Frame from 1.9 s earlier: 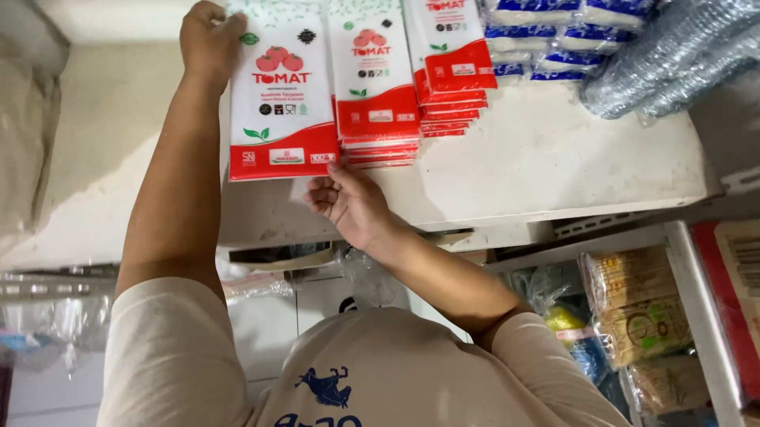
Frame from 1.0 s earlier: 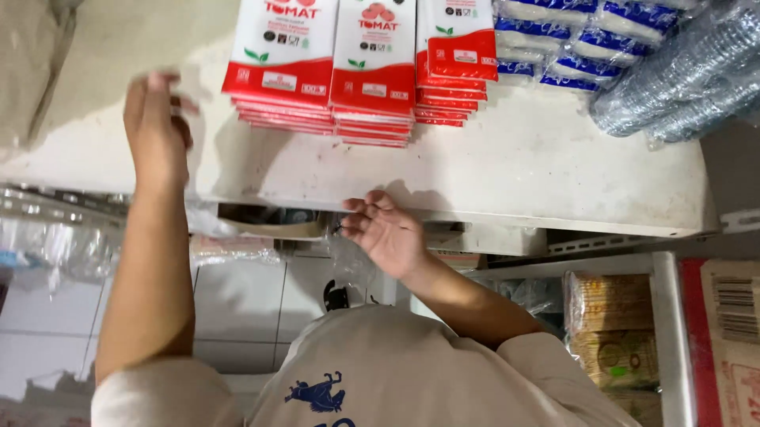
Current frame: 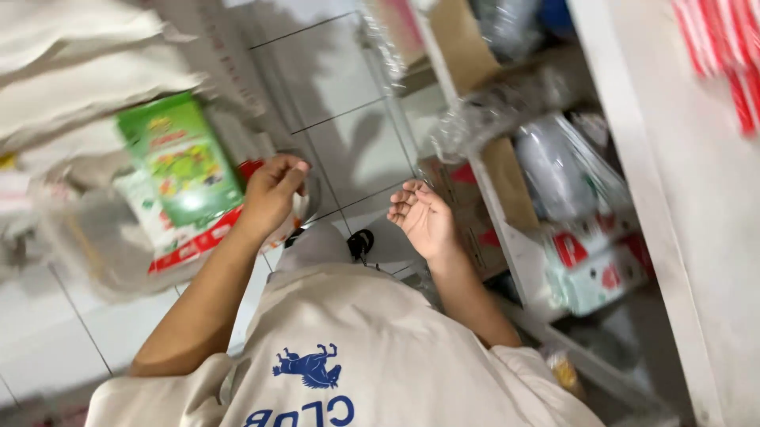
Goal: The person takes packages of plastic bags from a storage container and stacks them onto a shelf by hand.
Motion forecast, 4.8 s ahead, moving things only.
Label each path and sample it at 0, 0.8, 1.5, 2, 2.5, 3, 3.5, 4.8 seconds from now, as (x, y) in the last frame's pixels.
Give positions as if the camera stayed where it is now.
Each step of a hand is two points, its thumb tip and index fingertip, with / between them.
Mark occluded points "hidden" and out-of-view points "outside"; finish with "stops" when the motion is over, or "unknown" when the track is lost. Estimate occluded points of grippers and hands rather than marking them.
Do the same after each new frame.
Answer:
white and red TOMAT plastic bag pack: hidden (125, 194) (176, 184) (171, 187) (120, 203) outside outside (168, 101)
left hand: (303, 167)/(307, 169) (87, 213)/(94, 221) (143, 166)/(140, 141) (146, 162)/(135, 145) (78, 190)/(69, 181) outside outside (210, 291)/(200, 213)
right hand: (421, 191)/(408, 187) (230, 242)/(228, 234) (215, 223)/(234, 213) (212, 222)/(235, 202) (184, 223)/(184, 220) (62, 255)/(59, 240) outside (280, 124)/(236, 69)

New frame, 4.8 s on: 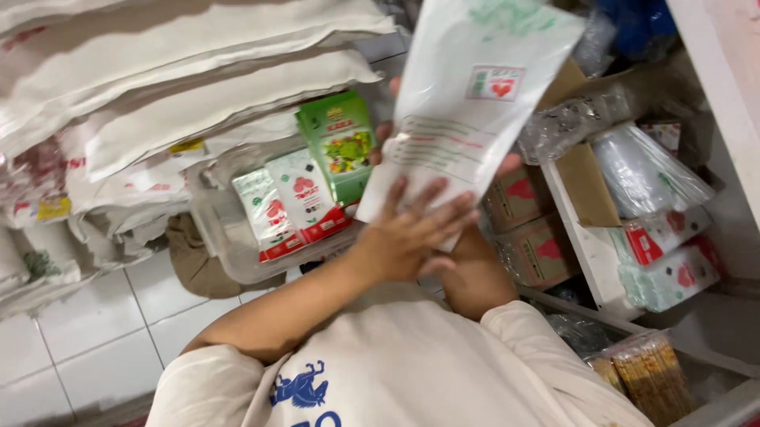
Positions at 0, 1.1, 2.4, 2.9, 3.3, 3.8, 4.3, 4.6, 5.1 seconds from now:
white and red TOMAT plastic bag pack: (457, 119) (659, 160) outside outside outside outside hidden hidden hidden
left hand: (458, 262)/(473, 200) (643, 259)/(651, 183) outside outside unknown
right hand: (503, 137)/(448, 94) (590, 174)/(610, 136) outside outside outside outside outside (709, 166)/(708, 151) (488, 216)/(477, 213)

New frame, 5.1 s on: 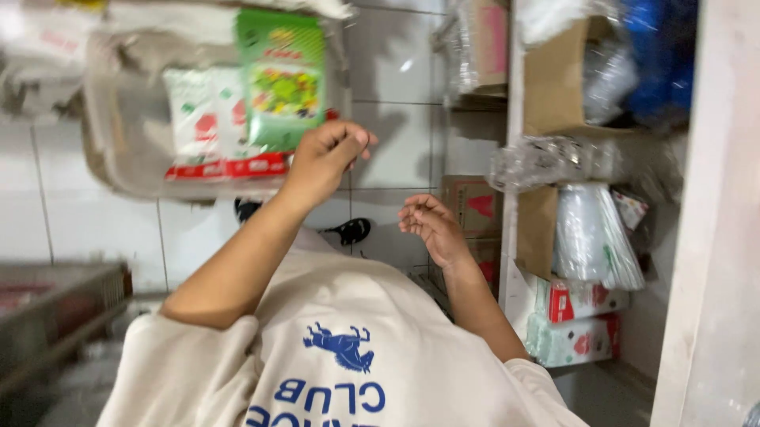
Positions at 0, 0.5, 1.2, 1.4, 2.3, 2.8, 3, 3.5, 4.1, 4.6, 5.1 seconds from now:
white and red TOMAT plastic bag pack: (235, 121) (235, 121) (253, 111) (253, 114) (151, 111) outside outside (165, 92) (424, 111) (496, 198) (524, 234)
left hand: (363, 135)/(370, 142) (161, 77)/(171, 83) (230, 82)/(227, 58) (231, 79)/(228, 62) (36, 57)/(101, 53) outside outside (60, 50)/(160, 20) (364, 281)/(406, 188) (487, 266)/(533, 187) (567, 262)/(605, 188)
right hand: (419, 210)/(410, 202) (273, 177)/(275, 169) (259, 157)/(288, 139) (257, 157)/(284, 142) (221, 173)/(216, 155) (125, 116)/(120, 62) (73, 123)/(55, 34) (91, 83)/outside (423, 192)/(410, 63) (507, 291)/(530, 173) (480, 258)/(573, 212)

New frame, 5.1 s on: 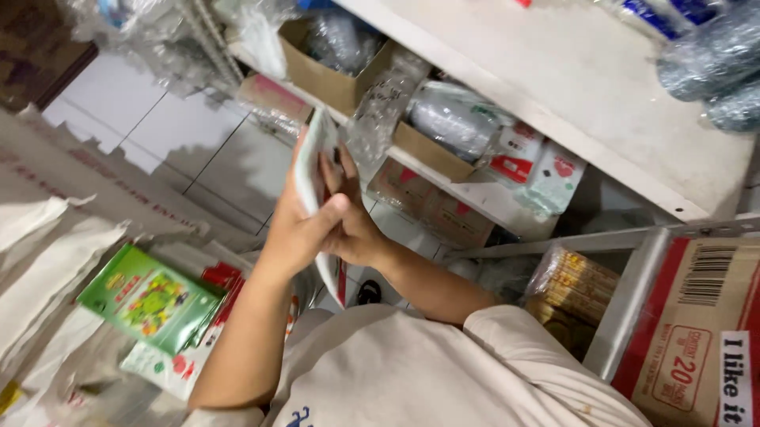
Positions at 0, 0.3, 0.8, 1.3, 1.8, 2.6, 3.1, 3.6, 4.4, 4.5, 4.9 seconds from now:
white and red TOMAT plastic bag pack: (318, 202) (331, 174) (340, 72) outside outside outside hidden hidden hidden hidden hidden
left hand: (334, 194)/(308, 136) (305, 144)/(312, 140) (312, 6)/outside outside outside outside (276, 37)/(289, 40) (248, 173)/(255, 166) outside/(21, 421) outside/(25, 422) (125, 362)/(118, 360)
right hand: (315, 243)/(322, 161) (348, 215)/(363, 152) (399, 139)/(390, 140) outside outside outside (440, 64)/(423, 50) (366, 137)/(345, 128) (115, 336)/(95, 335) (116, 355)/(103, 355) (210, 350)/(211, 337)

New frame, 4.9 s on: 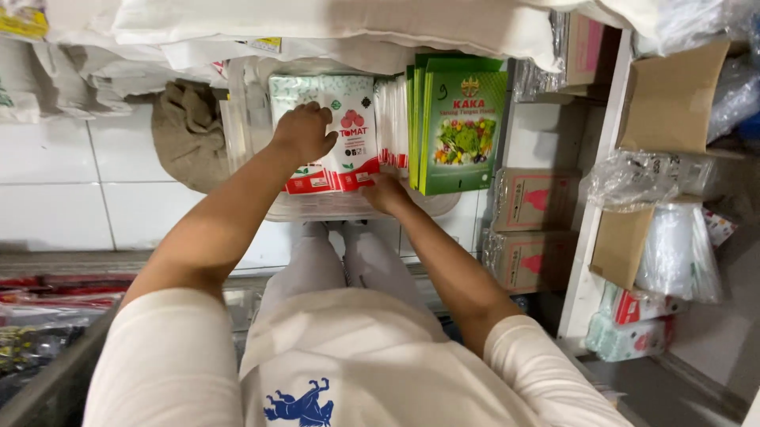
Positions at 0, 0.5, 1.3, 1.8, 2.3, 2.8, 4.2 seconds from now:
white and red TOMAT plastic bag pack: (353, 133) (347, 147) (306, 204) (234, 214) (311, 259) (324, 208) (479, 225)
left hand: (333, 134)/(326, 121) (325, 111)/(322, 96) (214, 155)/(228, 133) (70, 338)/(229, 115) (178, 368)/(235, 154) (301, 310)/(334, 120) (523, 271)/(463, 107)
right hand: (362, 190)/(366, 177) (355, 192)/(373, 184) (364, 234)/(349, 221) (358, 286)/(371, 245) (253, 347)/(175, 252) (340, 315)/(350, 111) (487, 221)/(458, 125)

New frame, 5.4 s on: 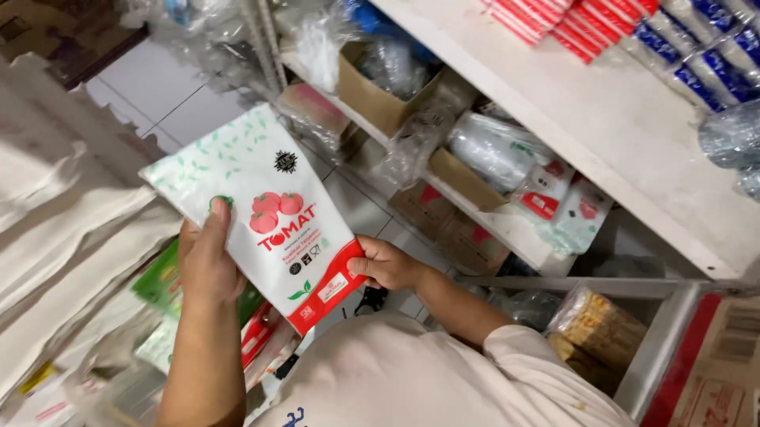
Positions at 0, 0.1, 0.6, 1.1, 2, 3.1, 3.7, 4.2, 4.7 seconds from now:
white and red TOMAT plastic bag pack: (271, 223) (305, 197) (412, 83) outside outside hidden hidden hidden hidden
white and red TOMAT plastic bag pack: hidden hidden hidden hidden hidden hidden (164, 330) (164, 330) (187, 312)
left hand: (220, 206)/(229, 180) (259, 173)/(260, 147) (379, 29)/(378, 10) outside outside (305, 107)/(308, 85) (252, 249)/(241, 229) (127, 332)/(135, 331) (158, 310)/(143, 301)
right hand: (351, 264)/(337, 258) (377, 242)/(362, 236) (470, 161)/(450, 140) outside outside (469, 117)/(456, 103) (312, 232)/(305, 238) (236, 327)/(234, 322) (231, 330)/(239, 318)

